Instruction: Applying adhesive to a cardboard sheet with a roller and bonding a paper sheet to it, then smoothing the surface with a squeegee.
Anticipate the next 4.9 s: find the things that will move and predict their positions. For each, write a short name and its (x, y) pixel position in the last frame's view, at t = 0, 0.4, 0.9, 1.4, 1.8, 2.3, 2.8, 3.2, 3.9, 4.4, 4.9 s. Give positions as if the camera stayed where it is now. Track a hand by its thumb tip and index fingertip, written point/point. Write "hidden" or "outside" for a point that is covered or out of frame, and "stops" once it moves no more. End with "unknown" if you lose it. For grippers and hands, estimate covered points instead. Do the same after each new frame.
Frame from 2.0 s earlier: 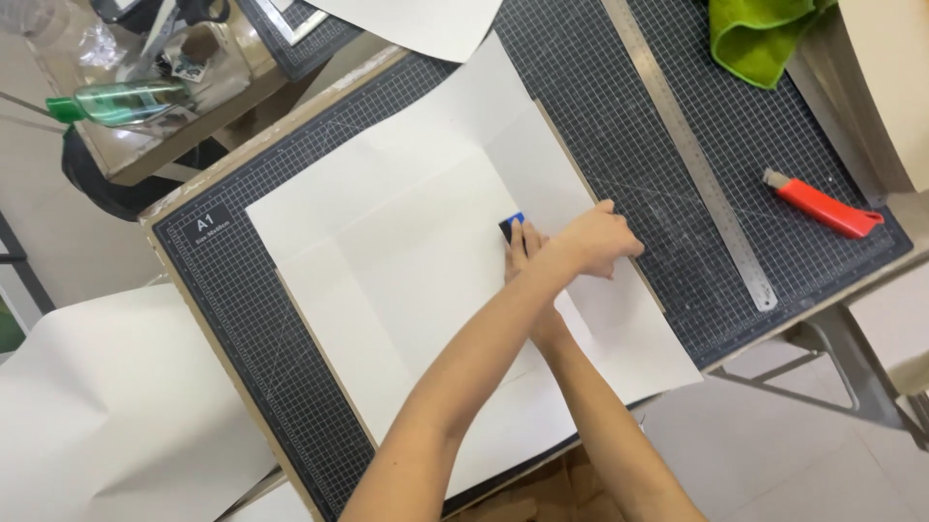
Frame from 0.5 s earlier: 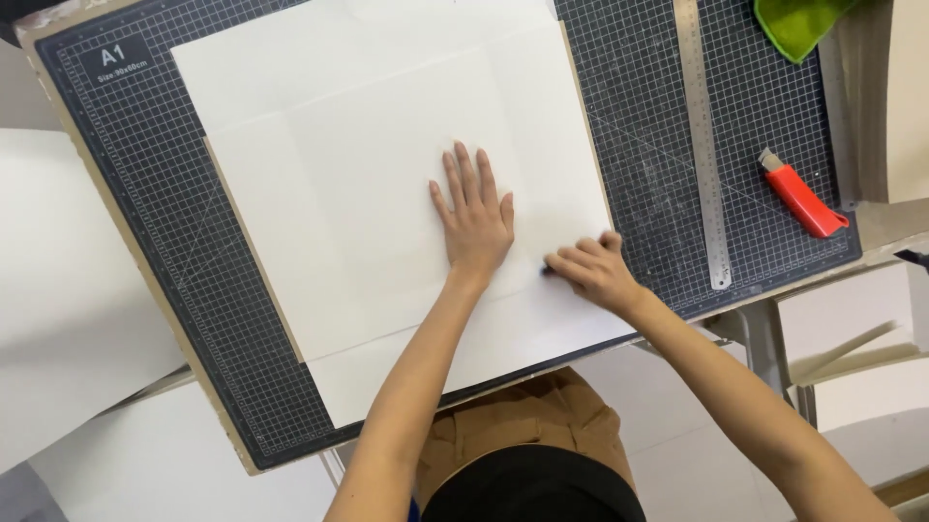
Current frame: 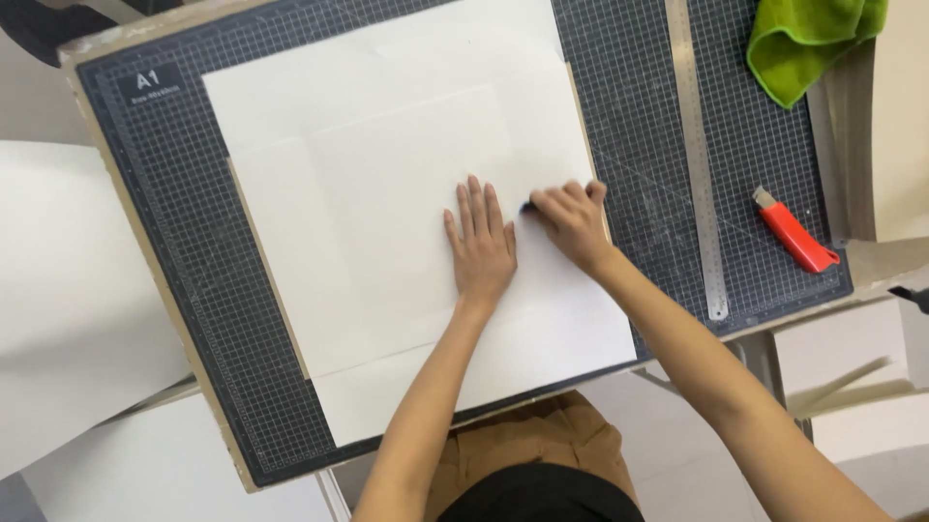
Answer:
blue and black squeegee: (531, 209) (500, 82) (557, 291) (283, 154) (465, 83) (553, 147) (599, 252) (494, 274) (671, 253) (677, 286) (677, 286)
large cardboard sheet with white paper: (414, 215) (414, 215) (414, 215) (414, 215) (414, 215) (414, 215) (414, 215) (414, 215) (432, 231) (482, 266) (594, 347)
left hand: (510, 224)/(492, 186) (510, 225)/(490, 187) (485, 224)/(480, 189) (322, 256)/(293, 226) (295, 272)/(270, 226) (289, 280)/(281, 227) (285, 274)/(294, 228) (319, 259)/(327, 239) (291, 222)/(269, 226) unknown
right hand: (534, 207)/(531, 202) (493, 82)/(502, 73) (563, 274)/(559, 265) (290, 157)/(300, 135) (444, 97)/(463, 93) (518, 160)/(544, 157) (566, 248)/(595, 255) (485, 284)/(501, 277) (663, 269)/(677, 255) (683, 329)/(687, 310) (677, 375)/(688, 357)

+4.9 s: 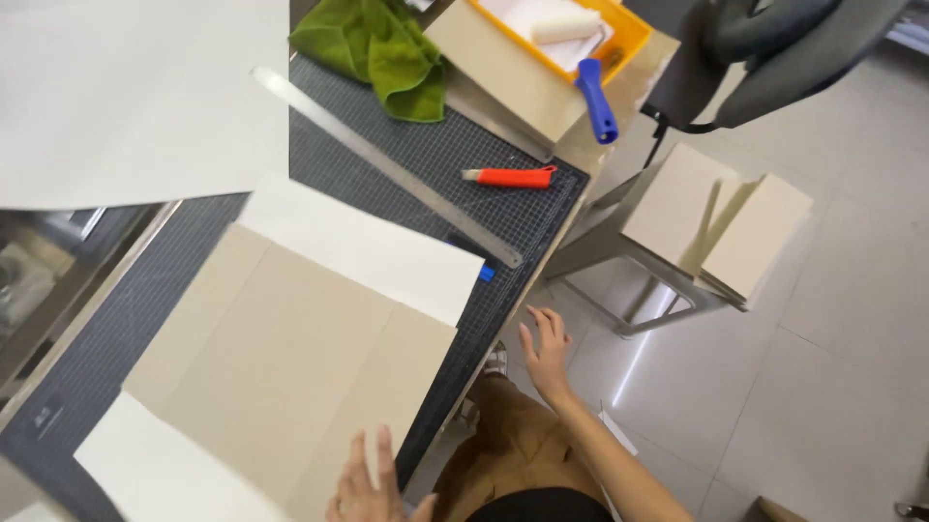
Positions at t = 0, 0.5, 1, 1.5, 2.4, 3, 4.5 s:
large cardboard sheet with white paper: (283, 370) (300, 334) stops
narrow cardboard strip: hidden hidden hidden (678, 169) (698, 229) (702, 191) (301, 385)
narrow cardboard strip: (758, 236) (761, 228) (769, 222) (687, 164) outside (711, 186) (333, 324)
left hand: (436, 496)/(383, 431) (425, 397)/(376, 360) (503, 287)/(439, 258) (654, 218)/(601, 199) (685, 264)/(686, 253) (734, 261)/(702, 213) (379, 406)/(326, 387)
right hand: (524, 328)/(527, 309) (718, 255)/(759, 264) (719, 254)/(769, 260) (720, 243)/(673, 211) outside/(924, 276) (707, 297)/(699, 253) (370, 373)/(368, 309)

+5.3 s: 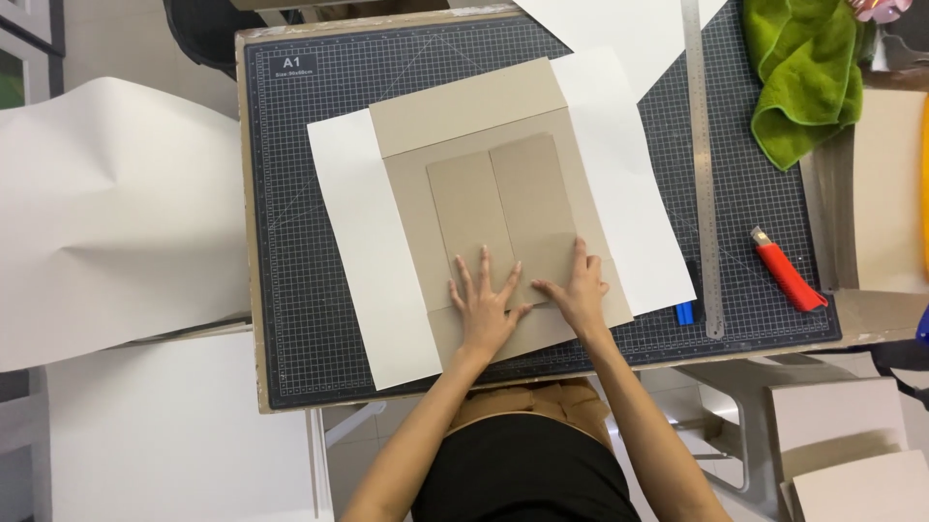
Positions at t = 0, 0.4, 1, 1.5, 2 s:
glue roller with blue handle: (923, 325) (923, 325) outside outside outside
left hand: (534, 305)/(521, 265) (533, 309)/(522, 272) (521, 305)/(514, 270) (487, 309)/(480, 259) (477, 318)/(459, 276)
right hand: (533, 284)/(578, 238) (529, 289)/(573, 241) outside outside outside

